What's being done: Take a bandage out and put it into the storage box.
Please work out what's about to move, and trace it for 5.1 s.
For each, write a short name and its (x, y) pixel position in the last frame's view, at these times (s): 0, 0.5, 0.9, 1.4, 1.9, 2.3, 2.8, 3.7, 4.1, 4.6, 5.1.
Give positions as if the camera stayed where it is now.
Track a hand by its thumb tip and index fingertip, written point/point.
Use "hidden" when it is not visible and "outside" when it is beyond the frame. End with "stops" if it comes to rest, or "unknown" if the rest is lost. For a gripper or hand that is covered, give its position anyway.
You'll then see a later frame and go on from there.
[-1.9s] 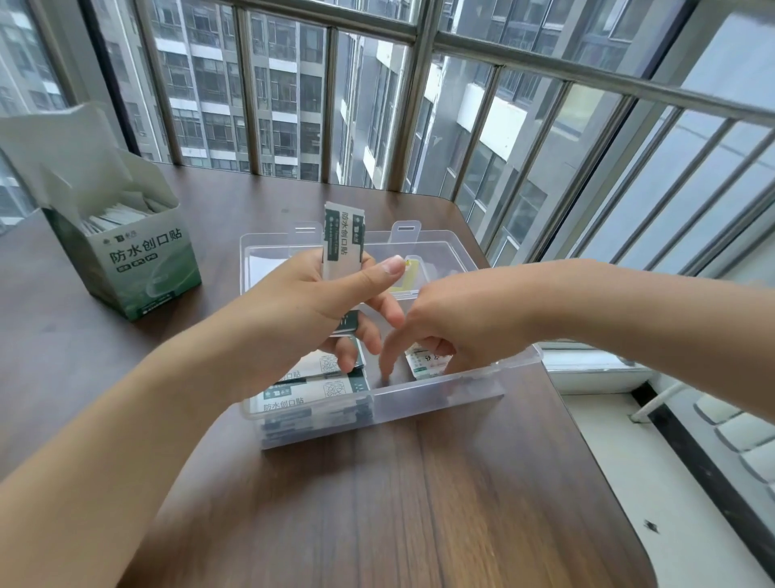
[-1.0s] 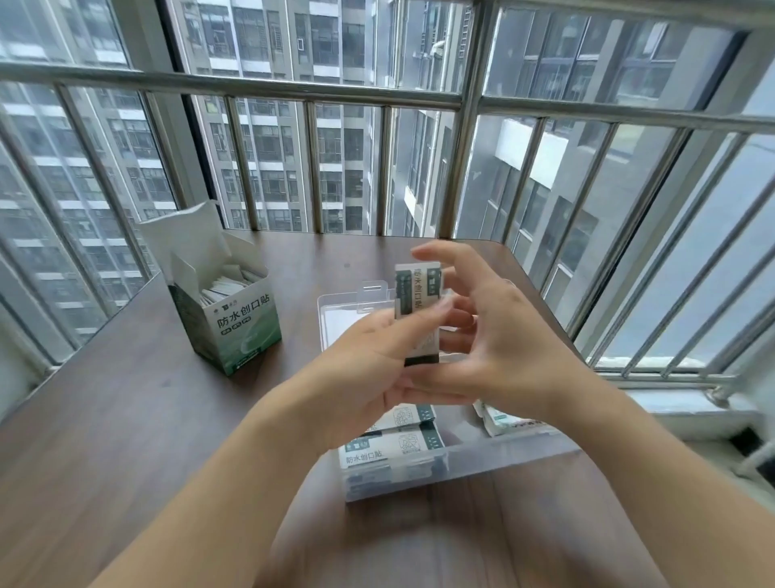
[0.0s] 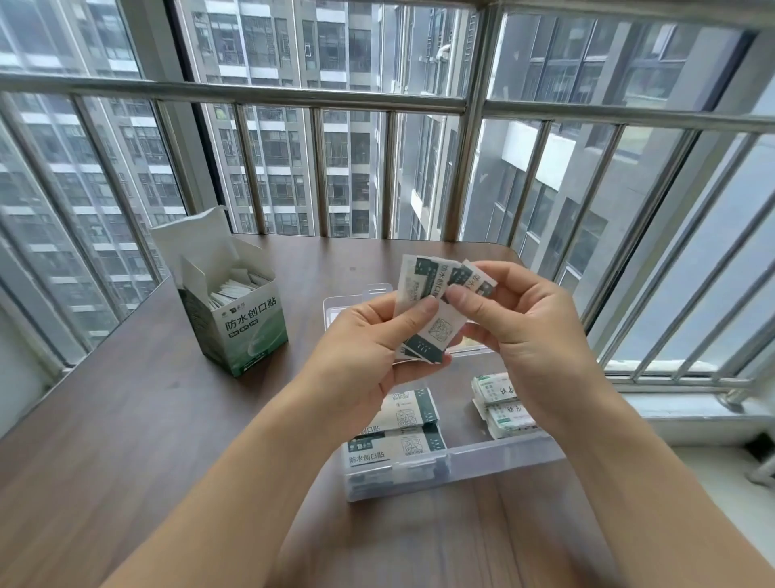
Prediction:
stack of dark green and white bandages: (436, 307) (435, 303) (444, 315) (433, 325) (437, 349) (439, 335) (428, 353) (403, 405) (399, 400) (392, 402) (393, 402)
left hand: (434, 306)/(449, 301) (421, 293)/(428, 288) (419, 280)/(454, 319) (414, 278)/(468, 324) (417, 325)/(428, 340) (400, 295)/(407, 321) (397, 303)/(406, 319) (386, 441)/(386, 347) (374, 435)/(380, 355) (374, 435)/(380, 354) (387, 437)/(385, 353)
right hand: (455, 292)/(455, 283) (460, 298)/(452, 290) (468, 308)/(458, 301) (442, 318)/(439, 298) (419, 378)/(411, 324) (429, 367)/(420, 308) (420, 387)/(418, 339) (404, 428)/(393, 378) (412, 430)/(396, 384) (417, 413)/(425, 382) (445, 389)/(440, 397)

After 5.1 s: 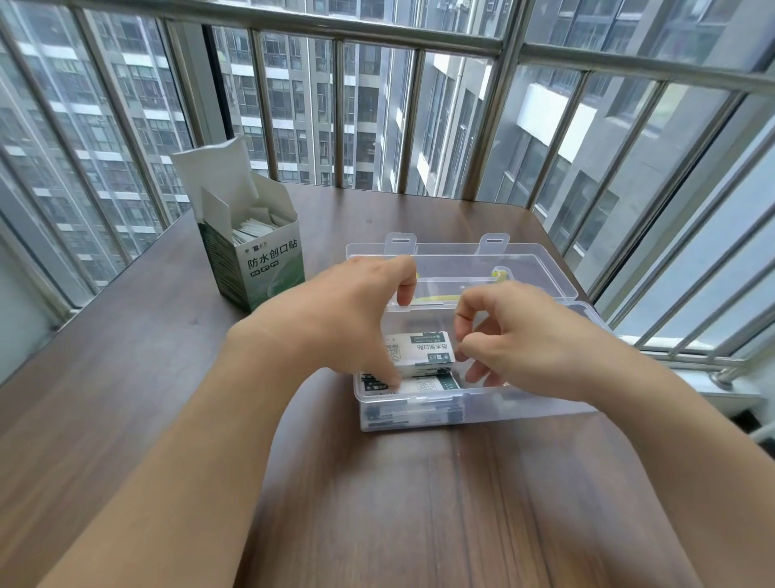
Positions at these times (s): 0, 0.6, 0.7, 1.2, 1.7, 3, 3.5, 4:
green and white bandage carton: (254, 255) (254, 255) (254, 255) (254, 255) (259, 250) (261, 239) (267, 237) (273, 228)
left hand: (410, 381)/(411, 300) (424, 320)/(406, 282) (421, 313)/(410, 280) (214, 180)/(150, 134) (261, 288)/(247, 227) (271, 279)/(257, 212) (271, 275)/(253, 207) (280, 266)/(255, 207)
right hand: (469, 339)/(465, 345) (420, 269)/(412, 276) (416, 257)/(406, 261) (239, 198)/(249, 201) (242, 230)/(252, 225) (266, 214)/(256, 213) (276, 182)/(280, 168) (301, 200)/(293, 190)

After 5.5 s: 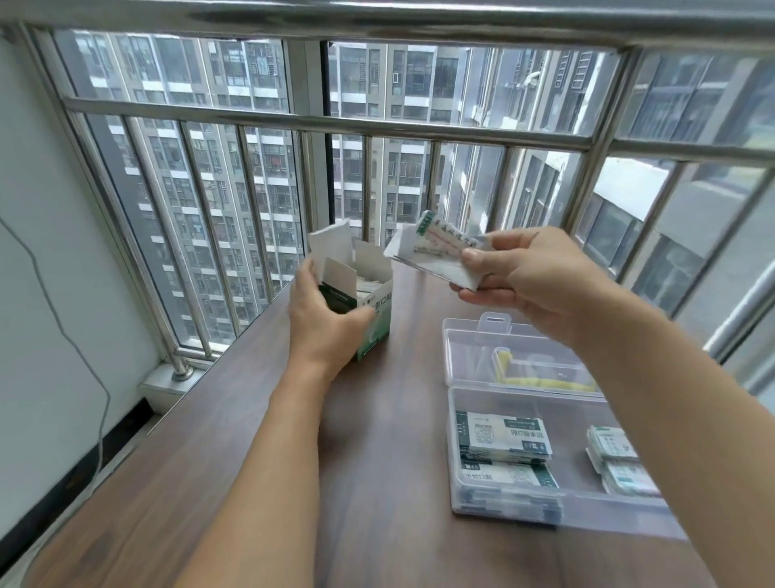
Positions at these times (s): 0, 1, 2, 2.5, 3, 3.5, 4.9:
bunch of dark green and white bandages: (426, 256) (525, 327) (533, 341) (538, 346) (541, 341) (532, 332) (575, 378)
small white bandage with bright green ends: (451, 238) (577, 374) (588, 374) (585, 378) (580, 379) (598, 365) (656, 477)
left hand: (369, 307)/(321, 256) (573, 346)/(580, 348) (556, 340)/(574, 353) (547, 332)/(576, 354) (542, 324)/(574, 352) (550, 349)/(571, 353) (610, 397)/(578, 418)
right hand: (459, 261)/(458, 261) (564, 343)/(569, 346) (577, 341)/(573, 352) (573, 348)/(566, 352) (569, 352)/(563, 351) (599, 336)/(595, 333) (671, 477)/(674, 487)

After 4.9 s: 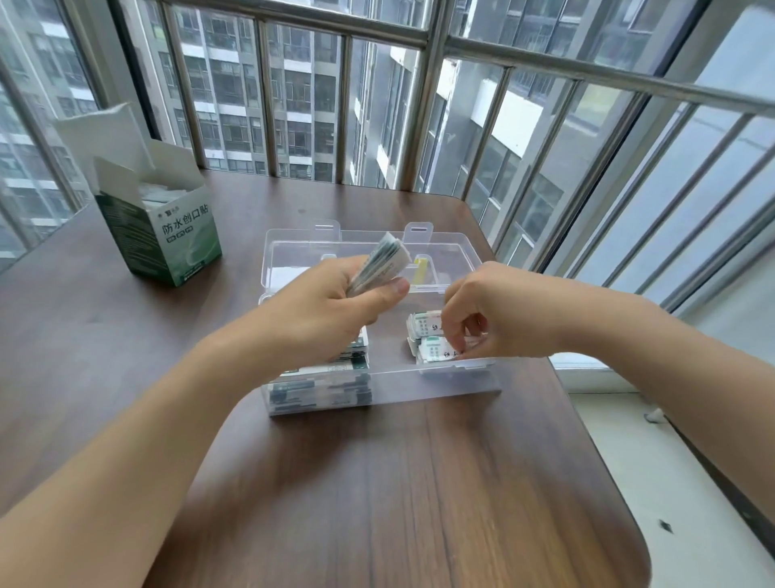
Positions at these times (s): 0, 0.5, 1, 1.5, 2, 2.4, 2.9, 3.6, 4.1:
bunch of dark green and white bandages: (375, 269) (387, 252) (377, 272) (383, 279) (383, 272) (378, 319) (344, 360) (303, 374) (310, 377)
left hand: (405, 283)/(380, 307) (395, 243)/(398, 302) (404, 272)/(396, 291) (414, 308)/(406, 290) (365, 308)/(364, 296) (342, 313)/(387, 254) (291, 344)/(331, 277) (279, 326)/(300, 285) (285, 361)/(312, 287)
right hand: (466, 348)/(464, 354) (454, 344)/(410, 350) (445, 255)/(419, 239) (423, 248)/(402, 242) (391, 230)/(397, 266) (400, 316)/(405, 325) (366, 355)/(379, 361) (330, 361)/(362, 375) (333, 365)/(374, 366)

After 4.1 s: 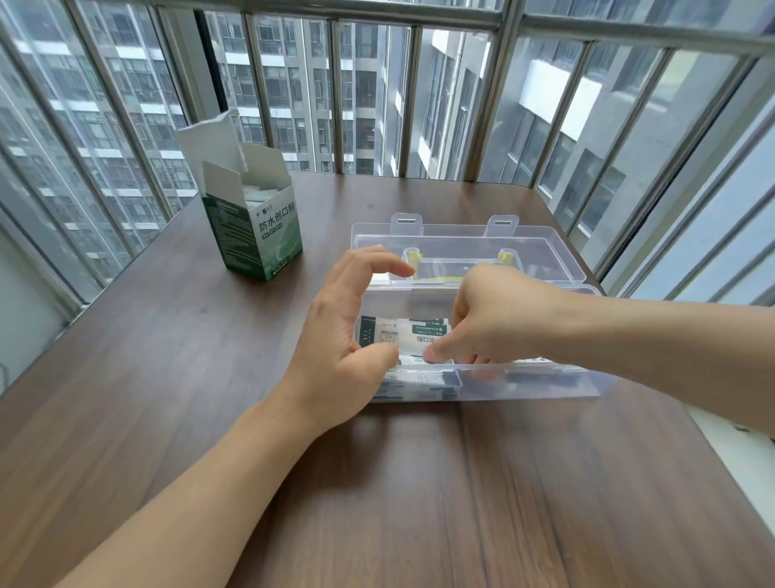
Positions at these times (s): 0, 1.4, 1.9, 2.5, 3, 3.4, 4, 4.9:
stack of dark green and white bandages: (404, 333) (404, 326) (401, 332) (388, 333) (394, 329) (396, 327) (392, 327) (419, 340)
clear plastic storage box: (473, 329) (473, 329) (473, 329) (473, 329) (473, 329) (483, 333) (483, 332) (493, 337)
left hand: (384, 352)/(410, 279) (367, 360)/(405, 241) (370, 364)/(407, 240) (371, 360)/(410, 237) (370, 361)/(405, 241) (367, 362)/(402, 238) (379, 357)/(394, 232) (372, 360)/(397, 237)
right hand: (425, 357)/(467, 358) (413, 326)/(379, 332) (410, 345)/(391, 328) (390, 345)/(404, 332) (393, 372)/(430, 360) (406, 354)/(424, 357) (400, 341)/(391, 369) (458, 356)/(394, 333)

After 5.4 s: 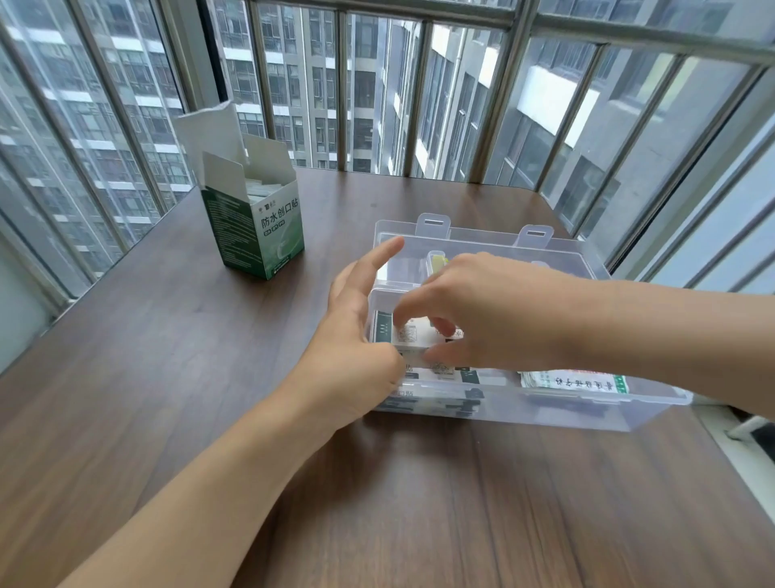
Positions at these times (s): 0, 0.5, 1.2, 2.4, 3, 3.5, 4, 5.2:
stack of dark green and white bandages: (419, 331) (423, 342) (416, 341) (433, 348) (429, 336) stops
bunch of dark green and white bandages: (434, 379) (434, 379) (434, 379) (434, 379) (433, 360) stops
left hand: (387, 367)/(406, 234) (390, 369)/(410, 234) (395, 373)/(415, 238) (400, 320)/(411, 241) (403, 312)/(413, 241) (402, 314)/(412, 241) (405, 311)/(412, 241) (398, 309)/(413, 241)
right hand: (417, 358)/(391, 333) (460, 369)/(472, 351) (421, 362)/(440, 341) (451, 332)/(480, 332) (450, 366)/(465, 337) (449, 358)/(455, 343) (446, 379)/(436, 345) (439, 364)/(410, 324)

